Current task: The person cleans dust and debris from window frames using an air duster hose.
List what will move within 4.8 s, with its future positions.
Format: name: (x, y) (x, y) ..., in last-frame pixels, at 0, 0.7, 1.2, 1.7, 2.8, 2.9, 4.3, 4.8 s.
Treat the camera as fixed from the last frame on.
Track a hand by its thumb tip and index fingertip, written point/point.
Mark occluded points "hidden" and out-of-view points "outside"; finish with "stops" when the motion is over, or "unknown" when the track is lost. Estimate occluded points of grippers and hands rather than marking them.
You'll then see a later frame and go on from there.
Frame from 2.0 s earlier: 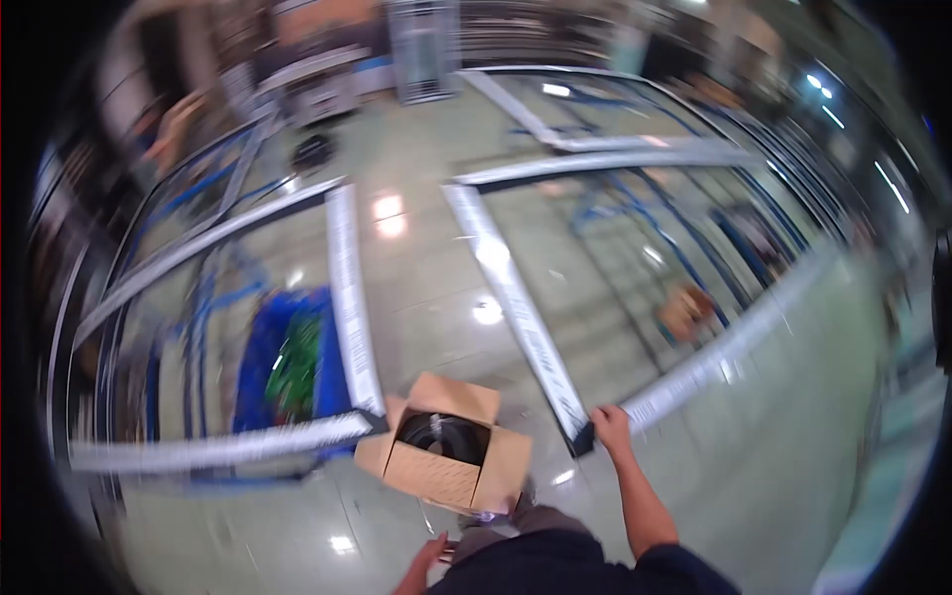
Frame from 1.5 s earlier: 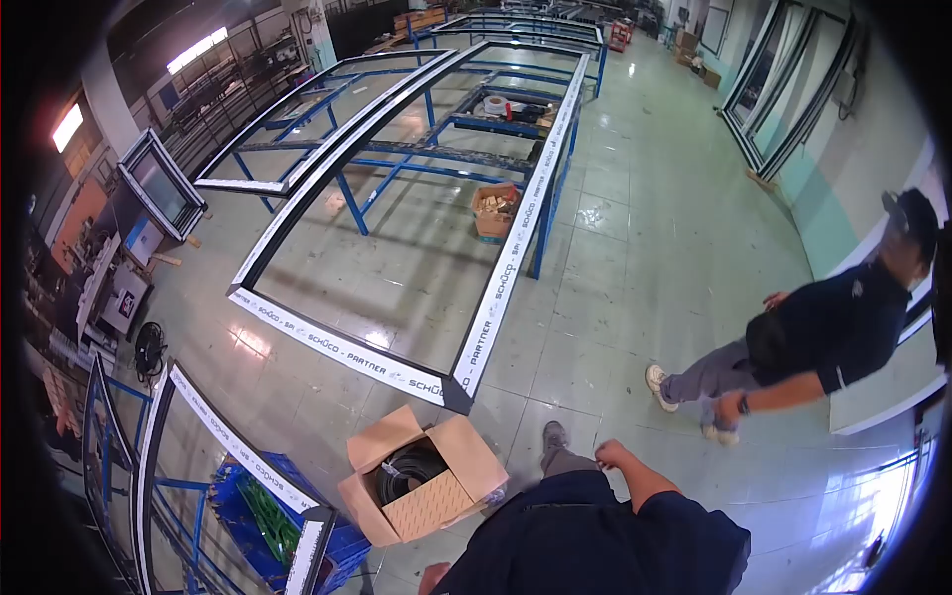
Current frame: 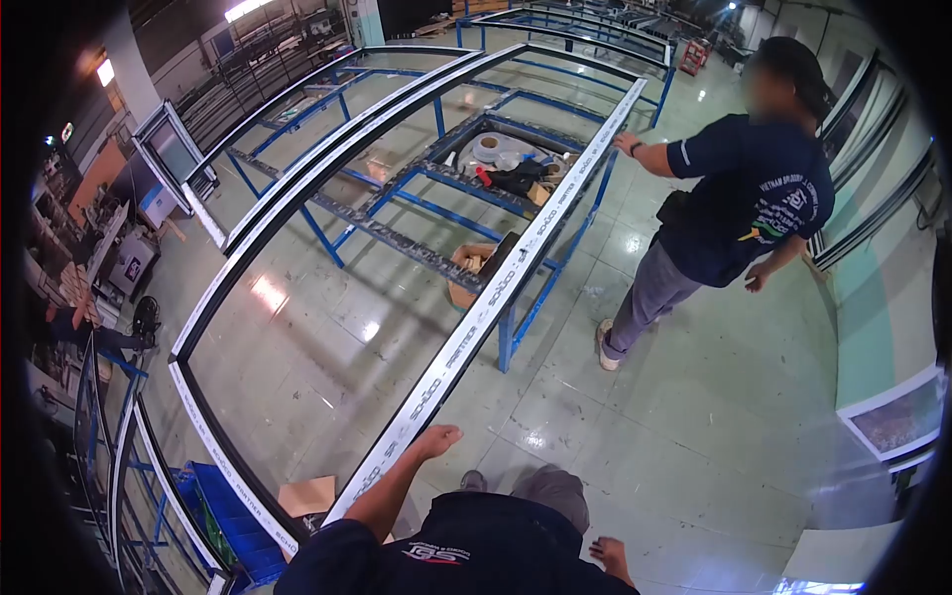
blue air duster gun: hidden (546, 160) (546, 160) (546, 160) hidden hidden (530, 152) (543, 124)
left hand: (460, 435)/(457, 433) (570, 316)/(560, 310) (588, 181)/(573, 158) (589, 178)/(572, 167) (590, 164)/(566, 159) (582, 158)/(562, 161) (547, 158)/(544, 159) (547, 130)/(543, 127)
right hand: (598, 538)/(596, 537) (693, 358)/(689, 359) (693, 323)/(690, 325) (697, 246)/(694, 249) (609, 135)/(609, 140) stops

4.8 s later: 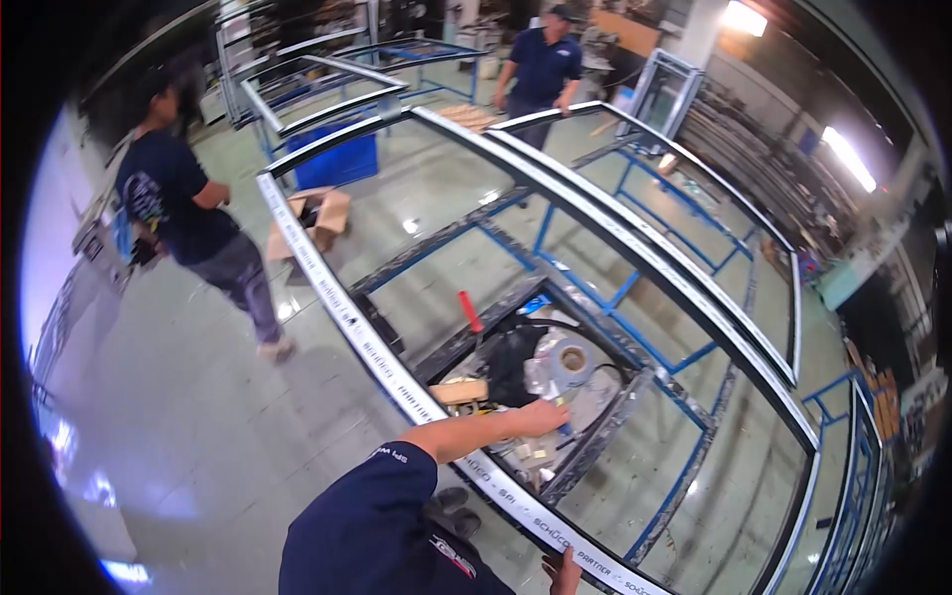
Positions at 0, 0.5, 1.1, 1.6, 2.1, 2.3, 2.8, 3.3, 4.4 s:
blue air duster gun: (564, 416) (366, 383) (233, 299) (203, 236) (219, 205) (223, 204) (232, 187) (226, 188) (252, 166)
left hand: (555, 425)/(561, 418) (345, 371)/(350, 372) (207, 313)/(226, 314) (201, 246)/(202, 253) (215, 213)/(211, 218) (219, 211)/(215, 215) (227, 193)/(228, 193) (219, 193)/(222, 194) (246, 170)/(248, 172)
right hand: (570, 548)/(561, 545) (505, 507)/(496, 521) (247, 280)/(248, 295) (246, 207)/(254, 204) (276, 204)/(289, 206) (276, 197)/(286, 199) (286, 189)/(289, 200) stops

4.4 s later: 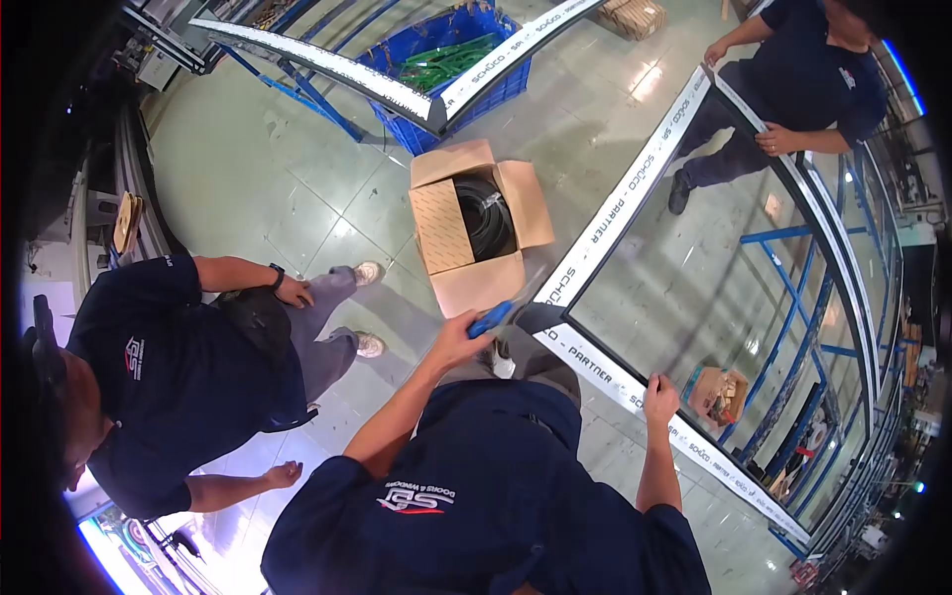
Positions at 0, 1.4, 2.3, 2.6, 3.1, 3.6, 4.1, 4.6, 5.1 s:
blue air duster gun: (495, 315) (423, 269) (362, 270) (358, 246) (387, 178) (436, 96) (400, 68) (485, 1) outside
left hand: (491, 338)/(484, 327) (429, 293)/(427, 296) (363, 288)/(359, 291) (356, 266)/(353, 270) (392, 188)/(382, 193) (446, 103)/(437, 105) (407, 75)/(407, 83) outside/(498, 6) outside
right hand: (655, 375)/(656, 383) (657, 375)/(654, 384) (665, 362)/(655, 382) (667, 371)/(661, 387) (674, 375)/(666, 386) (659, 316)/(648, 326) (649, 185)/(657, 198) (692, 72)/(711, 71) (697, 58)/(703, 72)

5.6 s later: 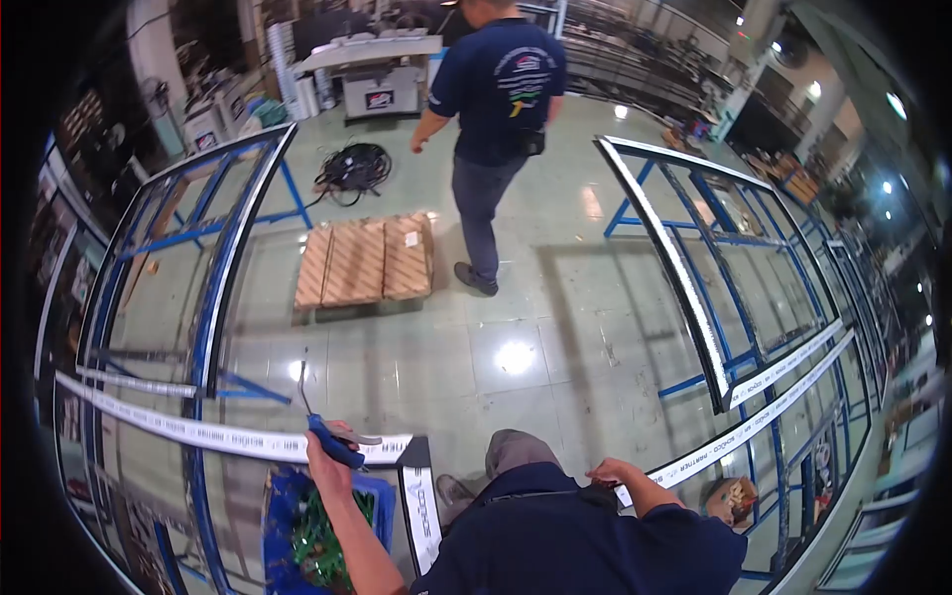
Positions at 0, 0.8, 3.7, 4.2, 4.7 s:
blue air duster gun: (327, 436) (529, 218) hidden hidden hidden
left hand: (304, 431)/(333, 427) (526, 206)/(537, 216) unknown
right hand: (584, 475)/(594, 485) (772, 231)/(771, 236) unknown

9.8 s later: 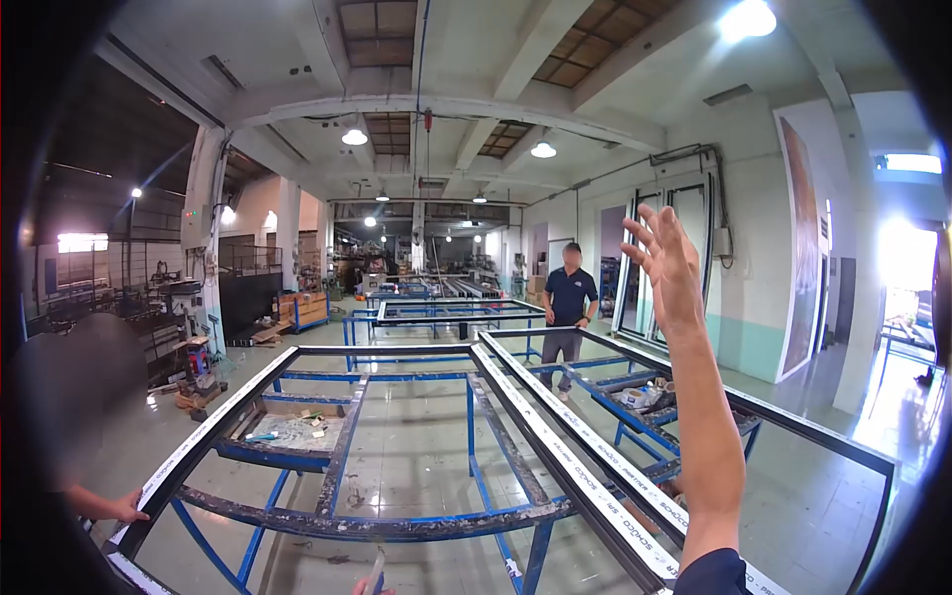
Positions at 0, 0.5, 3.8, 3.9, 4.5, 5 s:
blue air duster gun: (376, 577) (186, 88) hidden hidden hidden hidden
left hand: outside/(377, 589) (184, 101)/(191, 104) unknown
right hand: (671, 214)/(655, 208) outside unknown

